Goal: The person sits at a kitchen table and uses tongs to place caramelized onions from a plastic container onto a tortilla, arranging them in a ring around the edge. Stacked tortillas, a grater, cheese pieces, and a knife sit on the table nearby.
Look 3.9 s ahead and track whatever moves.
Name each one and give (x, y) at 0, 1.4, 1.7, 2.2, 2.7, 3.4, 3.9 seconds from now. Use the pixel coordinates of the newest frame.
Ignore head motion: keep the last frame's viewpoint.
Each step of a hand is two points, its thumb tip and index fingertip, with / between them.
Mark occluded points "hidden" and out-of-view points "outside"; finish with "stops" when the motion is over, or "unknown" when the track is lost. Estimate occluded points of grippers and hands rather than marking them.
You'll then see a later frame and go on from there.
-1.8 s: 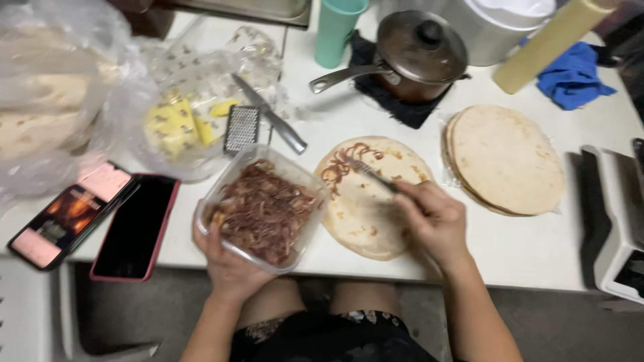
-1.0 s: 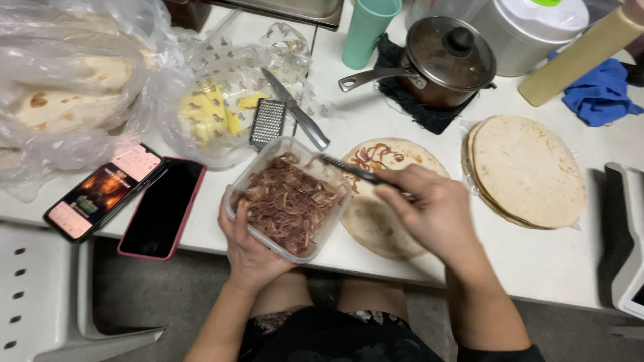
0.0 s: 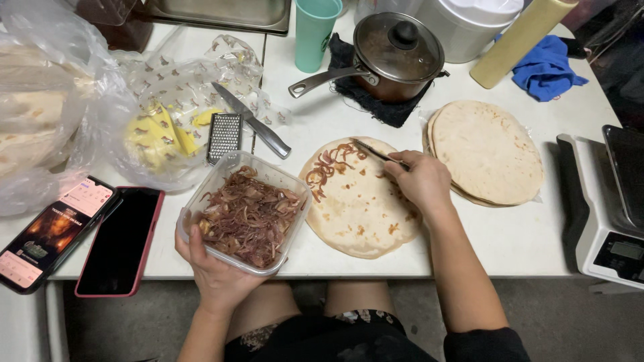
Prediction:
clear plastic container of caramelized onions: (247, 213) (213, 231) (206, 235) (211, 241) (223, 210) (224, 205) (220, 206)
small metal tongs: (382, 157) (364, 175) (359, 179) (358, 191) (263, 186) (348, 155) (365, 162)
left hand: (280, 258)/(194, 227) (251, 272)/(159, 247) (245, 276)/(149, 253) (248, 280)/(155, 258) (264, 254)/(166, 225) (260, 248)/(166, 218) (256, 248)/(165, 219)
right hand: (388, 165)/(394, 158) (367, 185)/(375, 176) (361, 190)/(370, 182) (363, 206)/(372, 197) (274, 201)/(279, 184) (361, 168)/(365, 155) (370, 175)/(374, 167)

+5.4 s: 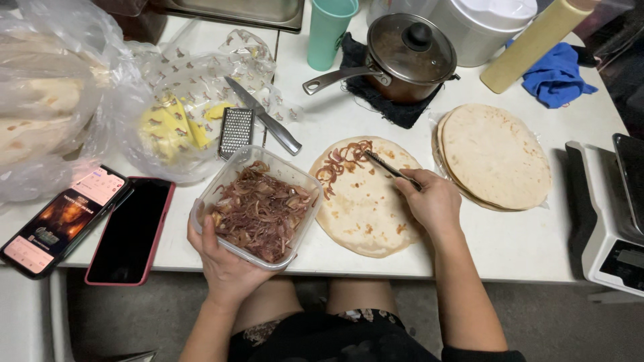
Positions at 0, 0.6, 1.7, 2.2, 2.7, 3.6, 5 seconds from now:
small metal tongs: (393, 171) (388, 171) (392, 172) (394, 170) (291, 183) (357, 209) (314, 185)
left hand: (291, 253)/(208, 219) (291, 254)/(210, 219) (291, 251)/(210, 216) (299, 245)/(216, 216) (300, 243)/(214, 214) (293, 241)/(207, 218) (302, 247)/(214, 216)
right hand: (397, 181)/(405, 174) (393, 180)/(401, 172) (397, 181)/(404, 175) (401, 180)/(403, 167) (296, 189)/(297, 178) (371, 219)/(372, 208) (322, 194)/(329, 184)

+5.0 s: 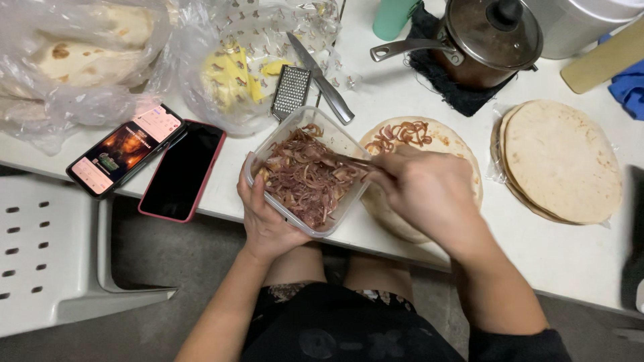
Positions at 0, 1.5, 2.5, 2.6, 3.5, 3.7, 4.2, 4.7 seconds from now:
small metal tongs: (360, 164) (419, 187) (429, 204) (423, 209) (418, 201) (431, 199) (418, 200) (414, 200)
right hand: (368, 175)/(376, 166) (424, 198)/(431, 186) (439, 218)/(445, 204) (431, 222)/(435, 207) (430, 215)/(435, 204) (440, 213)/(445, 199) (426, 214)/(431, 201) (423, 213)/(428, 200)

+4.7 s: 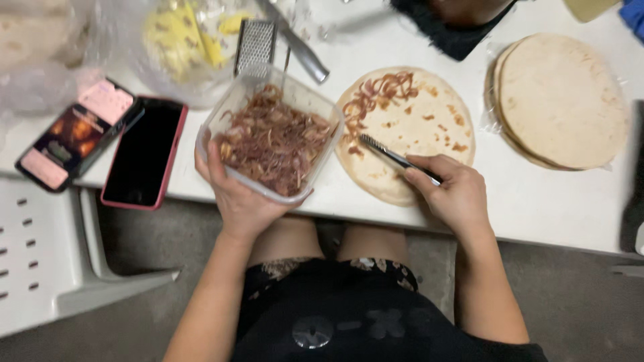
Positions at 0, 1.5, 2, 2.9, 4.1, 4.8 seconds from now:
clear plastic container of caramelized onions: (272, 134) (269, 135) (270, 135) (270, 135) (286, 143) (267, 142)
small metal tongs: (399, 160) (404, 146) (399, 161) (376, 164) (342, 133) (406, 170)
left hand: (308, 186)/(212, 144) (304, 187)/(210, 142) (307, 185)/(212, 140) (308, 187)/(212, 142) (317, 194)/(229, 154) (297, 192)/(198, 151)
right hand: (410, 173)/(414, 158) (409, 160)/(416, 147) (406, 174)/(412, 161) (386, 177)/(390, 164) (354, 145)/(357, 129) (422, 182)/(420, 167)

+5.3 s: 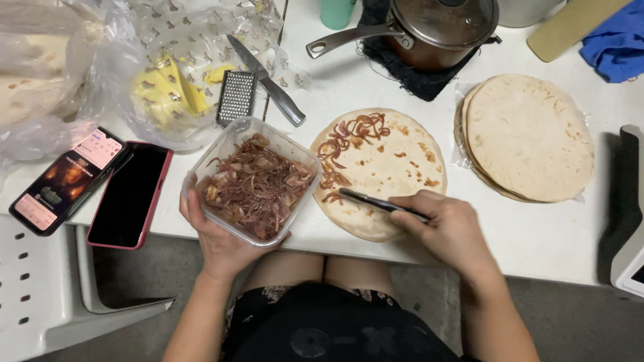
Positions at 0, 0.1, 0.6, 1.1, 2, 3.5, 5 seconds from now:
clear plastic container of caramelized onions: (256, 182) (256, 182) (260, 183) (271, 183) (267, 182) (297, 123) (304, 130)
small metal tongs: (382, 204) (373, 206) (388, 203) (324, 181) (390, 205) (414, 207) (397, 227)
left hand: (289, 228)/(191, 193) (289, 227)/(192, 192) (293, 229)/(196, 192) (306, 229)/(216, 199) (300, 228)/(207, 195) (336, 184)/(257, 142) (338, 186)/(261, 147)
right hand: (392, 215)/(394, 200) (384, 217)/(385, 204) (402, 214)/(405, 201) (340, 195)/(345, 178) (401, 219)/(404, 203) (427, 223)/(426, 210) (407, 238)/(407, 222)

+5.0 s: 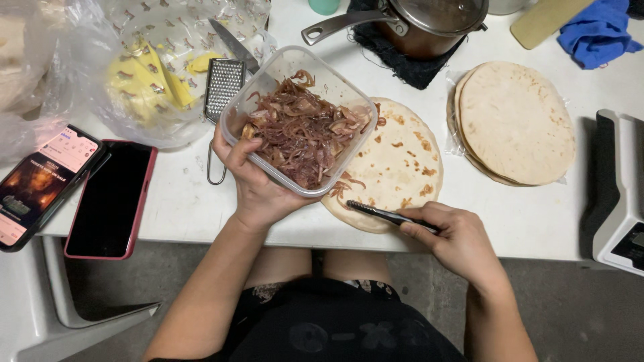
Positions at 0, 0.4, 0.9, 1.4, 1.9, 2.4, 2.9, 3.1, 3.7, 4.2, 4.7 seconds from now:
clear plastic container of caramelized onions: (299, 122) (302, 125) (327, 142) (311, 129) (301, 125) stops
small metal tongs: (392, 216) (397, 209) (375, 154) (449, 181) (419, 214) (402, 213) (398, 212) (401, 211) (395, 204) (404, 215) (411, 224)
left hand: (334, 179)/(257, 140) (336, 183)/(264, 141) (347, 202)/(292, 158) (342, 187)/(274, 145) (338, 184)/(266, 143) stops
right hand: (403, 226)/(402, 211) (411, 222)/(406, 205) (383, 166)/(384, 150) (471, 203)/(474, 183) (431, 229)/(430, 213) (414, 226)/(412, 209) (406, 226)/(407, 212) (412, 225)/(413, 211) (405, 216)/(406, 202) (415, 230)/(414, 212) (420, 239)/(420, 222)

